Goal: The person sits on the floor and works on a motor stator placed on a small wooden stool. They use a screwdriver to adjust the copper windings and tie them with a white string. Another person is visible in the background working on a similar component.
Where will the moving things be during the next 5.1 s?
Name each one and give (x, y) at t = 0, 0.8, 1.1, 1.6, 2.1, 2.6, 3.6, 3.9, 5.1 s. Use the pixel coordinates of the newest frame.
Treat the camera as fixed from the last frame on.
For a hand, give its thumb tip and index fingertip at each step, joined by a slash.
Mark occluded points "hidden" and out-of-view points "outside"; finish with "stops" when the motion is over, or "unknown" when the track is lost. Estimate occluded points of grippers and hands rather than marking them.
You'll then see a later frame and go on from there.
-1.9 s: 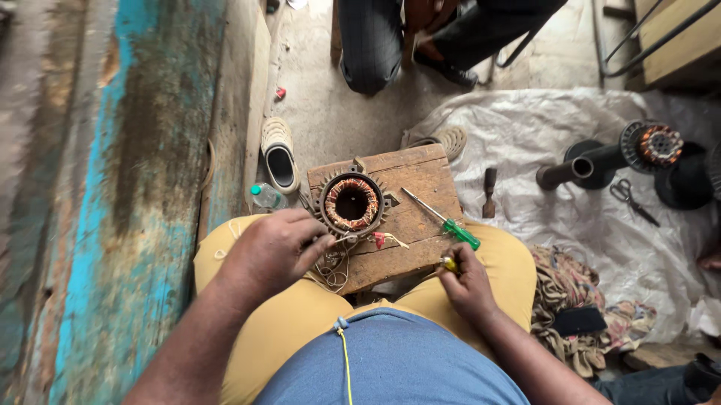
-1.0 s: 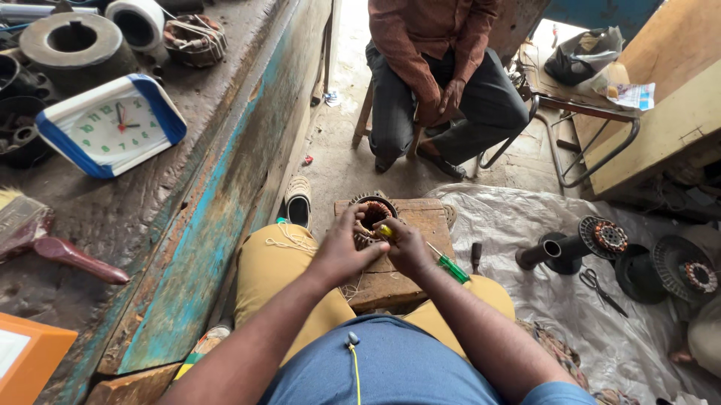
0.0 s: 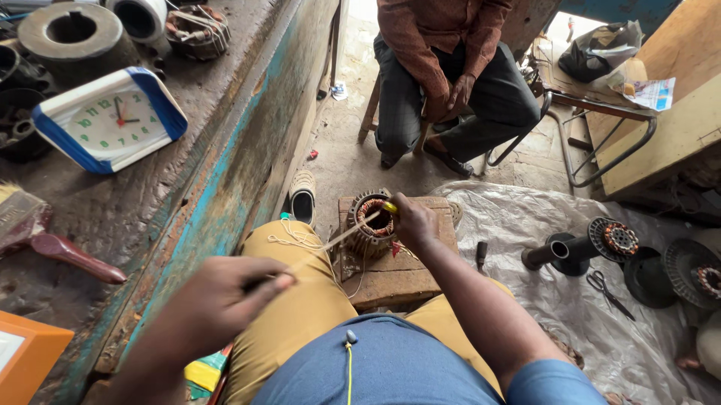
yellow-handled screwdriver: (389, 207) (392, 243) (404, 245) (399, 241) (410, 264) (410, 294) (471, 254) (432, 231) (487, 295)
white string: (315, 250) (275, 234) (276, 240) (283, 238) (349, 272) (346, 272) (294, 235) (291, 239) (342, 288)
left hand: (282, 286)/(284, 282) (358, 217)/(363, 205) (372, 230)/(376, 225) (373, 223)/(375, 223) (372, 204)/(369, 208) (370, 197)/(368, 195) (393, 211)/(383, 210) (389, 213)/(381, 210) (359, 257)/(391, 200)
right hand: (395, 203)/(396, 204) (389, 244)/(382, 233) (397, 247)/(391, 236) (395, 242)/(390, 234) (407, 253)/(398, 247) (400, 279)/(396, 262) (447, 235)/(452, 216) (405, 227)/(409, 223) (463, 293)/(461, 295)

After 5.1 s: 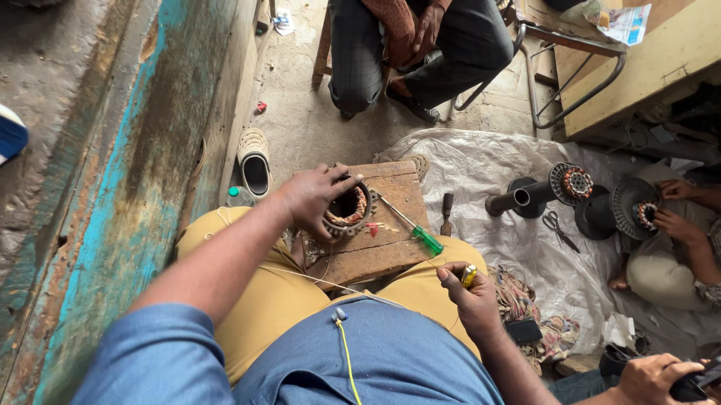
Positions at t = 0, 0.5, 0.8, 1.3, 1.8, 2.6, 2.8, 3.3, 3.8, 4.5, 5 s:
yellow-handled screwdriver: (467, 276) (451, 267) (454, 256) (454, 283) (449, 277) (451, 279) (448, 276) (446, 288) (457, 349) (443, 301) (447, 304)
white string: (310, 278) (247, 243) (243, 244) (238, 242) (243, 240) (248, 244) (242, 244) (223, 263) (228, 309) (242, 263) (236, 258)
left hand: (327, 243)/(359, 173) (362, 244)/(356, 188) (349, 235)/(356, 221) (357, 231)/(368, 221) (346, 278)/(346, 260) (392, 278)/(390, 272) (362, 266)/(353, 263) (348, 294)/(353, 264) (413, 356)/(416, 350) (370, 298)/(373, 295) (371, 291)/(365, 289)
right hand: (442, 275)/(440, 276) (430, 266)/(429, 266) (432, 255)/(429, 255) (440, 279)/(439, 279) (435, 280)/(434, 284) (438, 280)/(436, 282) (437, 280)/(436, 282) (431, 293)/(429, 290) (440, 351)/(447, 344) (425, 308)/(437, 312) (426, 311)/(440, 320)

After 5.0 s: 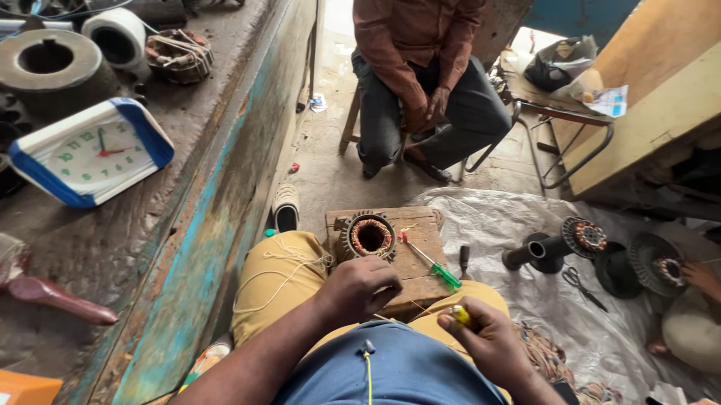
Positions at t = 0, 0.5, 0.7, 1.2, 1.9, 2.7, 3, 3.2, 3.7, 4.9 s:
yellow-handled screwdriver: (461, 315) (450, 307) (441, 301) (412, 278) (420, 264) (417, 268) (424, 255) (417, 247) (404, 242) (398, 256)
white string: (287, 266) (294, 262) (295, 259) (295, 257) (291, 259) (290, 249) (337, 251) (341, 248) (336, 272) (344, 280)
left hand: (396, 293)/(391, 290) (389, 269)/(385, 264) (388, 263)/(386, 256) (389, 265)/(385, 256) (382, 277)/(388, 270) (365, 258)/(369, 256) (341, 237)/(330, 235) (345, 232)/(331, 235) (345, 239)/(363, 227) (369, 257)/(367, 251)
right hand: (443, 321)/(456, 330) (429, 310)/(436, 307) (422, 302)/(429, 301) (407, 280)/(410, 272) (402, 267)/(401, 255) (412, 265)/(411, 257) (414, 253)/(417, 250) (405, 249)/(414, 251) (390, 249)/(389, 251) (385, 266)/(383, 268)

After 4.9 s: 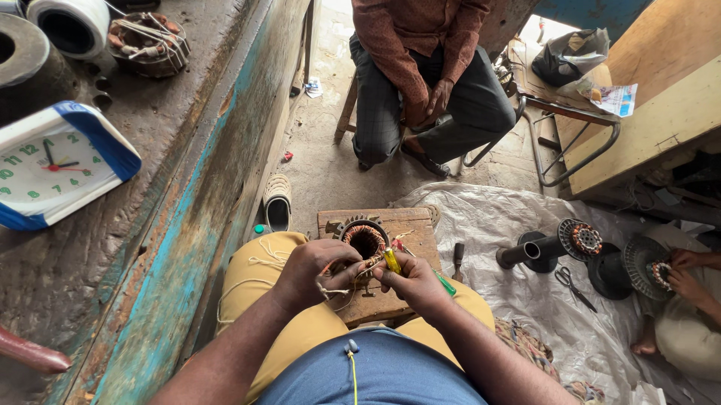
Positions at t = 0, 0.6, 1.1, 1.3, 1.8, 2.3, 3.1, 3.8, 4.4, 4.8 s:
motor stator with copper windings: (363, 244) (363, 244) (362, 248) (361, 246) (356, 237) (357, 235) (360, 235) (355, 229) (355, 230) (364, 245)
yellow-handled screwdriver: (392, 262) (391, 264) (415, 256) (444, 263) (480, 329) (477, 332) (480, 329) (482, 329) (483, 310) (403, 233)
white string: (332, 289) (268, 266) (272, 275) (272, 277) (283, 282) (288, 287) stops
left hand: (360, 268)/(358, 261) (361, 272)/(357, 258) (357, 262)/(352, 257) (358, 259)/(351, 254) (357, 253)/(355, 254) (362, 258)/(360, 257) (369, 259)/(365, 257) (362, 254)/(361, 252) (364, 253)/(361, 251) (365, 257)/(364, 245)
right hand: (378, 273)/(375, 274) (381, 276)/(378, 277) (405, 263)/(397, 263) (432, 267)/(425, 268) (470, 331)/(468, 326) (472, 337)/(469, 328) (472, 334)/(472, 328) (474, 329)/(476, 329) (470, 309)/(473, 313) (385, 254)/(395, 233)

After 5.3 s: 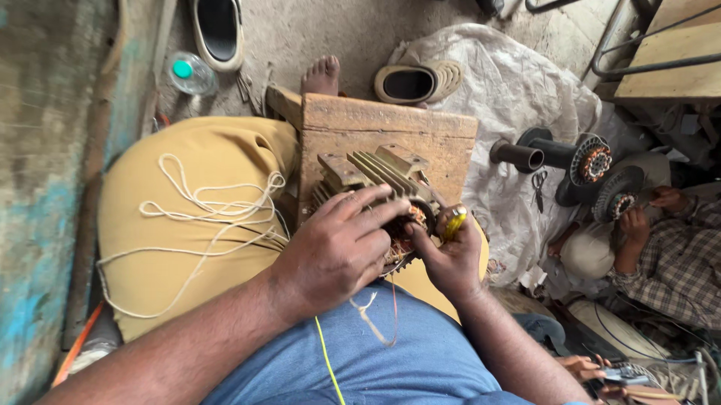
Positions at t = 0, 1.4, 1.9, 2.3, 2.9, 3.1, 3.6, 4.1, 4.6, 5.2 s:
motor stator with copper windings: (389, 214) (391, 240) (390, 236) (387, 226) (394, 245) (396, 249) (390, 249) (383, 240) stops
yellow-handled screwdriver: (453, 223) (442, 230) (440, 221) (438, 214) (488, 270) (471, 298) (453, 303) (452, 301) (447, 303) (445, 303)
white string: (220, 209) (222, 220) (222, 220) (222, 220) (222, 220) (222, 220) (213, 213) (204, 200) (194, 202) (192, 208)
left hand: (386, 258)/(382, 245) (396, 279)/(396, 268) (383, 268)/(389, 251) (386, 254)/(388, 237) (395, 267)/(395, 262) (393, 259)/(388, 259) (395, 253)/(390, 237) (382, 240)/(385, 219) (372, 235)/(380, 220) (376, 251)/(376, 234)
right hand: (412, 227)/(435, 221) (407, 238)/(426, 202) (403, 228)/(419, 212) (404, 221)/(418, 206) (469, 265)/(472, 242) (454, 296)/(452, 278) (439, 303)/(438, 289) (437, 301)/(436, 287) (433, 302)/(431, 288) (429, 303)/(427, 289)

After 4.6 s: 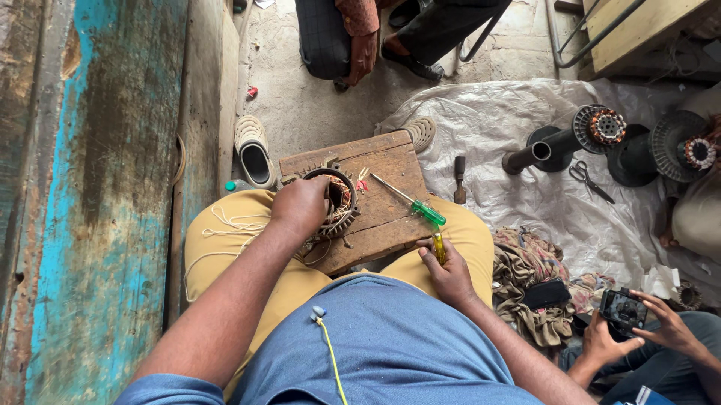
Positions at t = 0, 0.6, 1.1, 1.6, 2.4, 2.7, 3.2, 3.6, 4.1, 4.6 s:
motor stator with copper windings: (329, 201) (326, 202) (323, 201) (324, 204) (324, 200) (324, 200) (328, 200) (327, 202) (329, 198) (326, 186)
yellow-handled screwdriver: (438, 247) (436, 248) (434, 247) (433, 249) (432, 246) (432, 246) (433, 246) (443, 237) (416, 226) (345, 211)
left hand: (321, 199)/(323, 190) (329, 208)/(325, 198) (327, 210)/(325, 196) (322, 204)/(325, 197) (324, 209)/(322, 206) (328, 206)/(326, 200) stops
right hand: (422, 249)/(422, 244) (419, 251)/(419, 246) (418, 252)/(418, 246) (418, 252)/(418, 245) (417, 249)/(417, 243) (417, 249)/(418, 243) (418, 249)/(419, 243) (432, 240)/(427, 240) (398, 231)/(402, 232) (341, 212)/(325, 190)

